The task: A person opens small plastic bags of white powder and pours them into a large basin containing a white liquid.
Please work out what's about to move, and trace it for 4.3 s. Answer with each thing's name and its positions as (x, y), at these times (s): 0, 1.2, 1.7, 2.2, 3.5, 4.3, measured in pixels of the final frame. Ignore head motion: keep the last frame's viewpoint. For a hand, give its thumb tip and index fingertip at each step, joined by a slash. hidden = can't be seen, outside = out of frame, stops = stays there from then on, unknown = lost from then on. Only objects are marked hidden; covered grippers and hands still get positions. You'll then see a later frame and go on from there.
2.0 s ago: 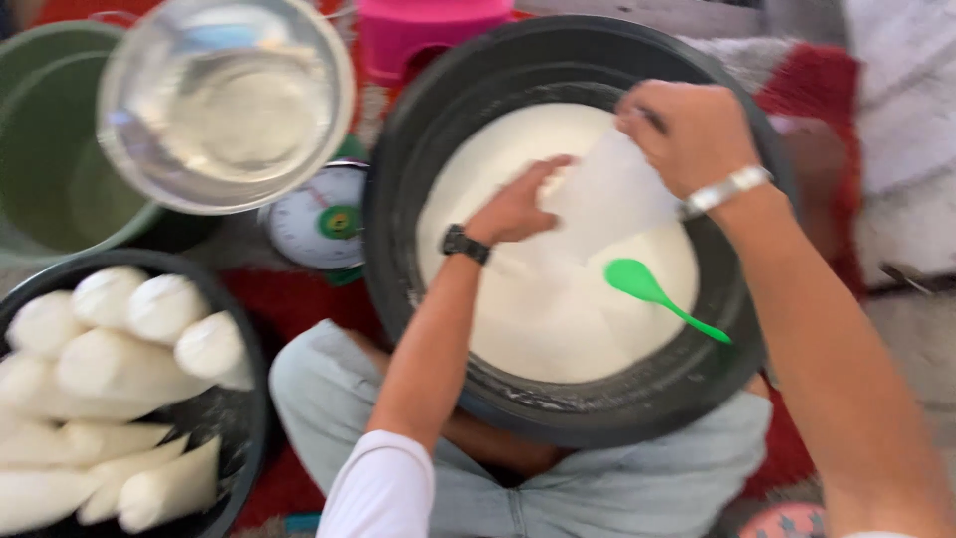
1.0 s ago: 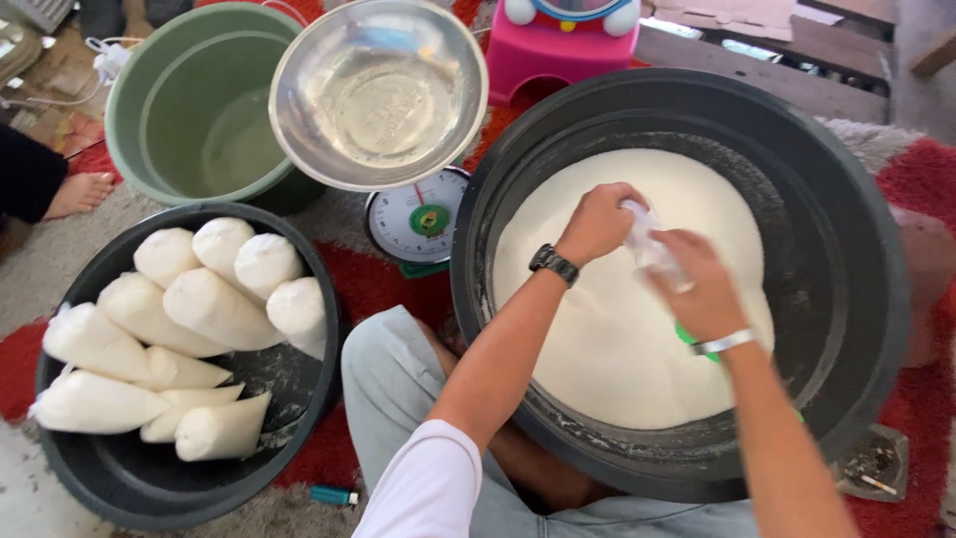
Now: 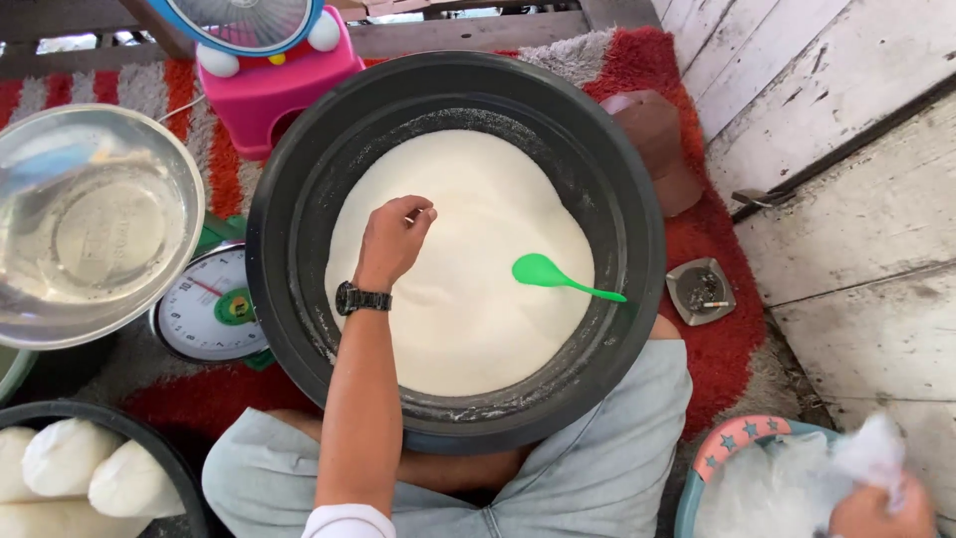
small plastic bag of white powder: outside outside outside outside (412, 255) (408, 273)
left hand: (428, 214)/(429, 211) outside outside outside (394, 262)/(385, 248) (374, 252)/(378, 249)

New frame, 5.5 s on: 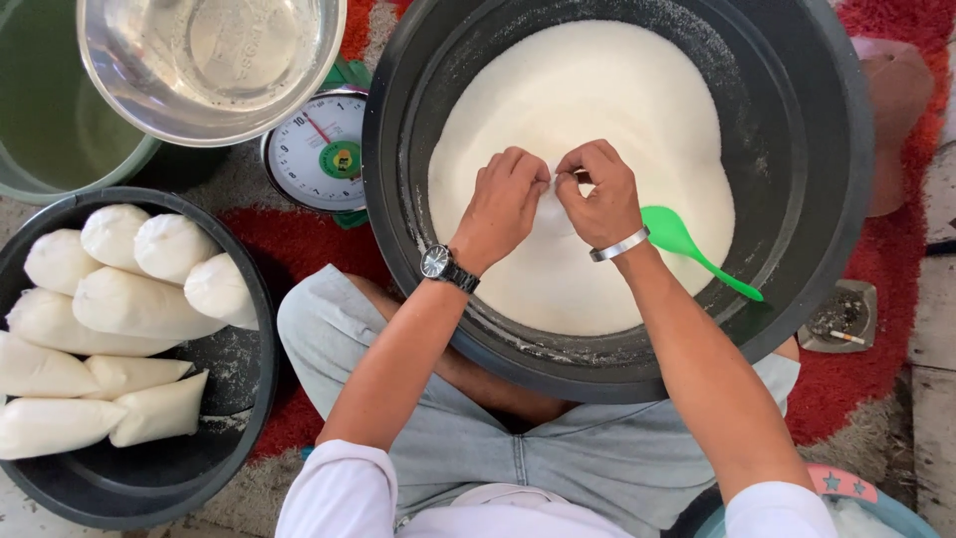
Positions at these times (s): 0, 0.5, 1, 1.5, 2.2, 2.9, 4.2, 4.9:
right hand: (564, 174)/(560, 171) (561, 185)/(554, 178) (565, 182)/(563, 179) (567, 185)/(562, 175) (568, 180)/(564, 177) (574, 171)/(568, 165) (557, 193)/(558, 175) (575, 174)/(575, 171)

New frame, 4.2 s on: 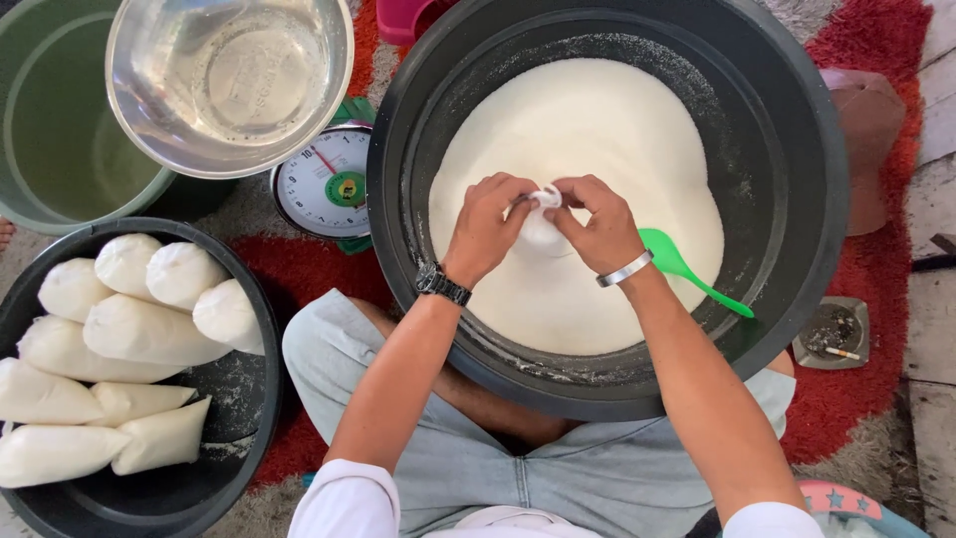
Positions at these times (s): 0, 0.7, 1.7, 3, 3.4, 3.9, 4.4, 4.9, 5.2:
small plastic bag of white powder: (544, 221) (543, 220) (542, 215) (632, 151) (640, 158) (642, 157) (650, 157) (652, 157) (664, 156)
left hand: (535, 200)/(539, 192) (532, 187)/(528, 188) (518, 188)/(522, 180) (624, 107)/(622, 98) (557, 148)/(557, 147) (552, 144)/(558, 137) (556, 148)/(562, 144) (560, 153)/(564, 148) (558, 159)/(565, 153)
right hand: (550, 211)/(550, 195) (566, 194)/(566, 191) (584, 180)/(586, 187) (702, 126)/(664, 122) (687, 138)/(713, 137) (712, 131)/(715, 133) (745, 134)/(725, 135) (737, 139)/(728, 142) (748, 140)/(737, 140)

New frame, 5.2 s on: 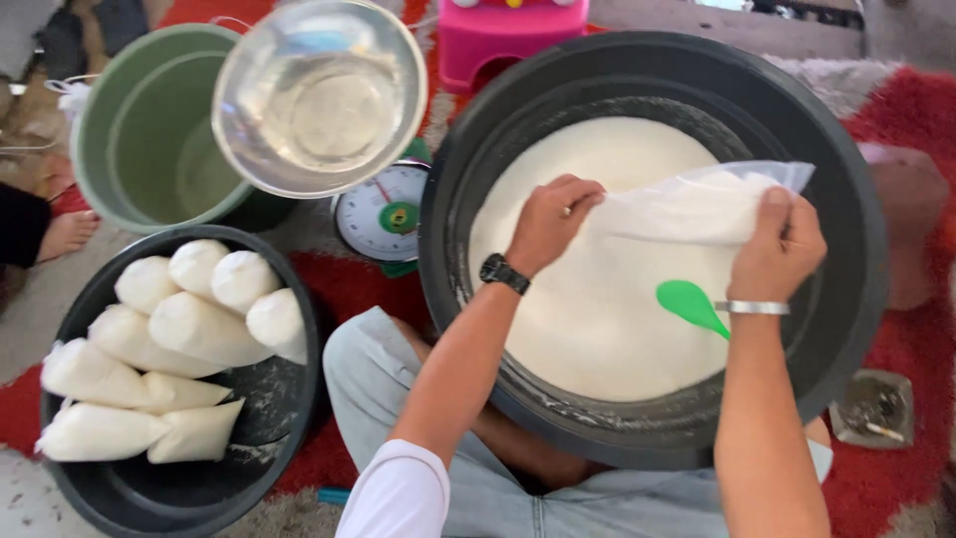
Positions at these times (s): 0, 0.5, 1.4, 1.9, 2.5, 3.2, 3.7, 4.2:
small plastic bag of white powder: (695, 206) (692, 219) (699, 201) (700, 197) (696, 193) (691, 179) (671, 186) (659, 202)
left hand: (594, 201)/(600, 196) (593, 208)/(599, 198) (599, 199)/(603, 196) (603, 195)/(608, 192) (600, 191)/(604, 186) (587, 198)/(594, 192) (622, 228)/(609, 167) (591, 206)/(597, 185)
right hand: (776, 197)/(766, 197) (784, 204)/(766, 200) (781, 188)/(768, 193) (793, 168)/(782, 175) (784, 155)/(781, 158) (744, 140)/(771, 147) (691, 163)/(714, 157) (701, 191)/(700, 168)

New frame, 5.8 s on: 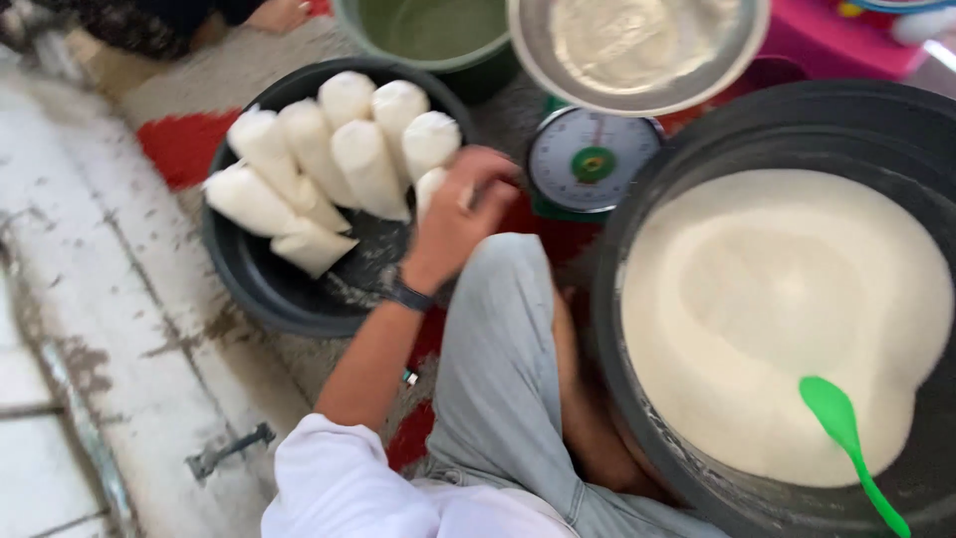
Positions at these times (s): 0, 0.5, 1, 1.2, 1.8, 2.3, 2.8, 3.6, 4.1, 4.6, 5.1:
small plastic bag of white powder: (249, 202) (266, 189) (222, 199) (305, 179) (822, 222) (833, 270) (817, 282) (821, 296) (838, 294) (824, 288) (817, 292)
left hand: (507, 194)/(511, 172) (277, 173)/(221, 154) (245, 197)/(215, 175) (347, 195)/(312, 159) (913, 254)/outside (871, 301)/(910, 250) (853, 260)/(866, 261) (866, 275)/(888, 276) (880, 272)/(881, 274) (874, 265)/(888, 269) (863, 263)/(877, 262)

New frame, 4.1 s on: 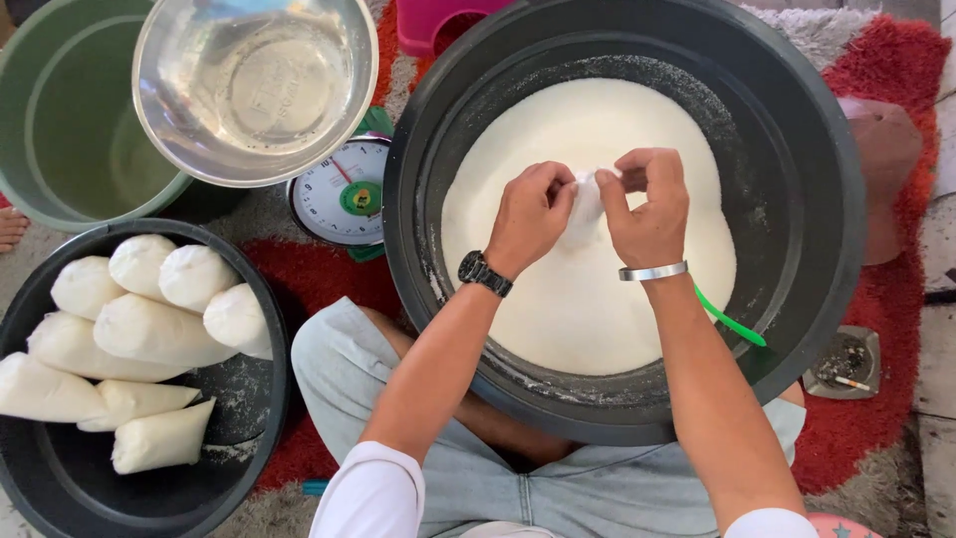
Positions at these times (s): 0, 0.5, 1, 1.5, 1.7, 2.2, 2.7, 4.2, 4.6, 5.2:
small plastic bag of white powder: (583, 206) (577, 205) (573, 211) (577, 212) (579, 212) (581, 213) (580, 217) (632, 208) (618, 180) (615, 170)
left hand: (570, 188)/(572, 188) (563, 184)/(575, 181) (556, 187)/(562, 181) (564, 185)/(574, 184) (569, 196)/(574, 183) (577, 194)/(577, 182) (575, 181)/(578, 172) (638, 174)/(641, 177) (623, 154)/(637, 137) (567, 122)/(568, 108)
right hand: (602, 169)/(612, 169) (594, 186)/(594, 183) (595, 191)/(599, 186) (599, 196)/(607, 189) (607, 194)/(616, 187) (593, 200)/(609, 173) (592, 208)/(600, 184) (667, 150)/(683, 150) (678, 151)/(640, 173) (696, 132)/(678, 148)

